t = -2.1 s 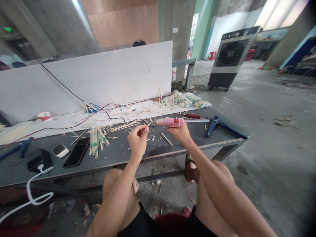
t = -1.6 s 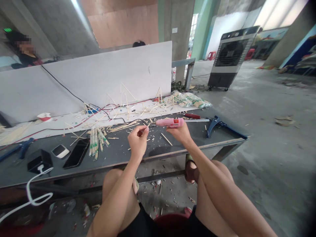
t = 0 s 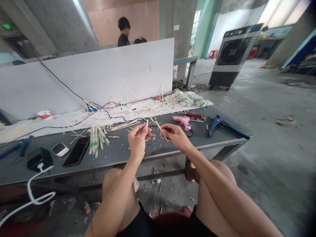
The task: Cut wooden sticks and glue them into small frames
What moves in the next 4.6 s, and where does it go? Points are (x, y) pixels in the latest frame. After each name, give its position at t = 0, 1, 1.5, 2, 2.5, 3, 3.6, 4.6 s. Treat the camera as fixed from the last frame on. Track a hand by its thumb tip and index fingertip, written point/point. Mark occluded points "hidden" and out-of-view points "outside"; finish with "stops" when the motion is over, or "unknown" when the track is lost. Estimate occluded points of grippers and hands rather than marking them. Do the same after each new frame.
short wooden stick: (146, 128) (152, 128) stops
left hand: (148, 126)/(148, 125) (154, 128)/(153, 127) (154, 128)/(154, 127) stops

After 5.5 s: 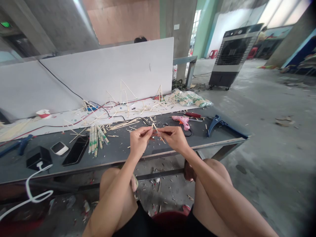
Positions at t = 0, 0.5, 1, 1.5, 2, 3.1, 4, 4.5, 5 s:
short wooden stick: (151, 130) (151, 131) (151, 131) (151, 131) (151, 130) (151, 131) (165, 139) (166, 141) (166, 141)
short wooden stick: (159, 133) (158, 133) (159, 133) (159, 134) (159, 133) (159, 134) (172, 138) stops
left hand: (154, 130)/(154, 128) (154, 130)/(154, 128) (154, 130)/(154, 128) (154, 130)/(154, 128) (154, 130)/(154, 129) (154, 131)/(154, 129) (165, 133)/(166, 133) (168, 137)/(169, 137) (168, 137)/(170, 140)
right hand: (157, 133)/(154, 131) (157, 133)/(154, 132) (158, 133)/(155, 132) (157, 133)/(155, 132) (158, 133)/(155, 132) (157, 133)/(154, 132) (172, 136)/(170, 136) (173, 139)/(171, 138) (174, 138)/(170, 137)

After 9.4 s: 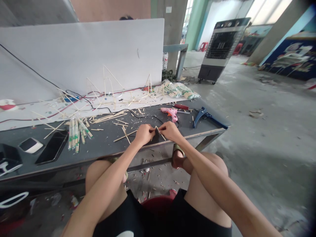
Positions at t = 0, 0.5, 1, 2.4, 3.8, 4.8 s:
short wooden stick: (153, 134) (153, 134) (153, 134) (153, 134) (150, 121) (146, 125)
short wooden stick: (161, 134) (161, 134) (161, 134) (160, 133) (157, 125) (154, 128)
left hand: (154, 131)/(157, 132) (155, 131)/(157, 133) (154, 132)/(157, 133) (156, 130)/(154, 131) (151, 121)/(152, 119) (148, 122)/(146, 119)
right hand: (160, 132)/(158, 131) (160, 132)/(157, 131) (160, 132)/(157, 131) (159, 131)/(159, 131) (154, 121)/(155, 124) (149, 123)/(147, 122)

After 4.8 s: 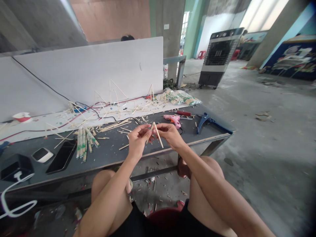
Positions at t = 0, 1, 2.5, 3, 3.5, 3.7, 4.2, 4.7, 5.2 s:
short wooden stick: (159, 135) (150, 135) (153, 131) (154, 131) (155, 132) (156, 133) (157, 134) (158, 136) (159, 136)
left hand: (153, 130)/(151, 126) (150, 130)/(149, 127) (154, 133)/(153, 129) (154, 133)/(154, 133) (150, 129)/(149, 126) (151, 130)/(150, 127) (151, 131)/(152, 128) (152, 133)/(153, 129) (154, 133)/(154, 130)
right hand: (154, 131)/(151, 130) (184, 110)/(184, 113) (158, 129)/(157, 125) (168, 120)/(167, 123) (157, 126)/(155, 124) (154, 129)/(153, 129) (155, 129)/(153, 131) stops

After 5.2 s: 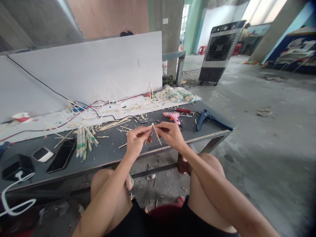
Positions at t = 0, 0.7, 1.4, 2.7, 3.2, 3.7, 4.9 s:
short wooden stick: (149, 132) (150, 133) (151, 132) (137, 125) (144, 125) (147, 129) (147, 134)
short wooden stick: (157, 134) (158, 132) (158, 128) (143, 120) (152, 125) (156, 129) (156, 134)
left hand: (152, 131)/(153, 128) (153, 131)/(152, 127) (153, 130)/(152, 130) (138, 123)/(138, 122) (147, 126)/(147, 126) (150, 129)/(150, 122) (150, 134)/(152, 128)
right hand: (155, 129)/(152, 131) (155, 128)/(153, 130) (154, 125)/(154, 126) (174, 150)/(165, 146) (156, 123)/(154, 121) (152, 126)/(152, 125) (152, 130)/(152, 130)

